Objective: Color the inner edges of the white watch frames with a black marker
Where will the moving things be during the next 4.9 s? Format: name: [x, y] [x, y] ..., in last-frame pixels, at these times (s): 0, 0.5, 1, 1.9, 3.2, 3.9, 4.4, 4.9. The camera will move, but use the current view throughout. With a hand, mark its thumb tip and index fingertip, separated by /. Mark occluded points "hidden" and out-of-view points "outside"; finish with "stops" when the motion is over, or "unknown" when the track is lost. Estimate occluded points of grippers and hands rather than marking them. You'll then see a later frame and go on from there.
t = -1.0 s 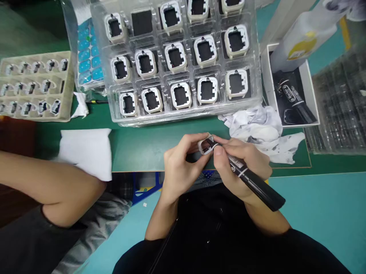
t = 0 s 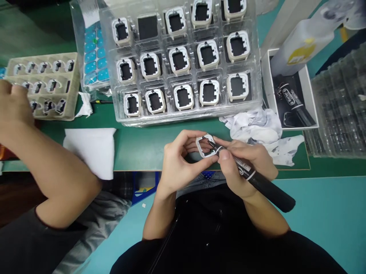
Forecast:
black marker: [254, 179] [265, 180] [254, 178] [255, 174] [261, 175] [257, 170] [248, 168] [247, 167]
white watch frame: [206, 145] [201, 150] [142, 8] [143, 23] stops
white watch frame: [175, 22] [175, 22] [175, 22] hidden [190, 137] [196, 141] [204, 146] [205, 147]
left hand: [223, 162]/[207, 137] [213, 161]/[200, 137] [156, 36]/outside unknown
right hand: [219, 151]/[221, 161] [231, 153]/[241, 156] [226, 150]/[232, 155] [230, 149]/[234, 157] [232, 151]/[240, 156] [226, 150]/[234, 153] [215, 149]/[223, 155] [214, 148]/[221, 152]

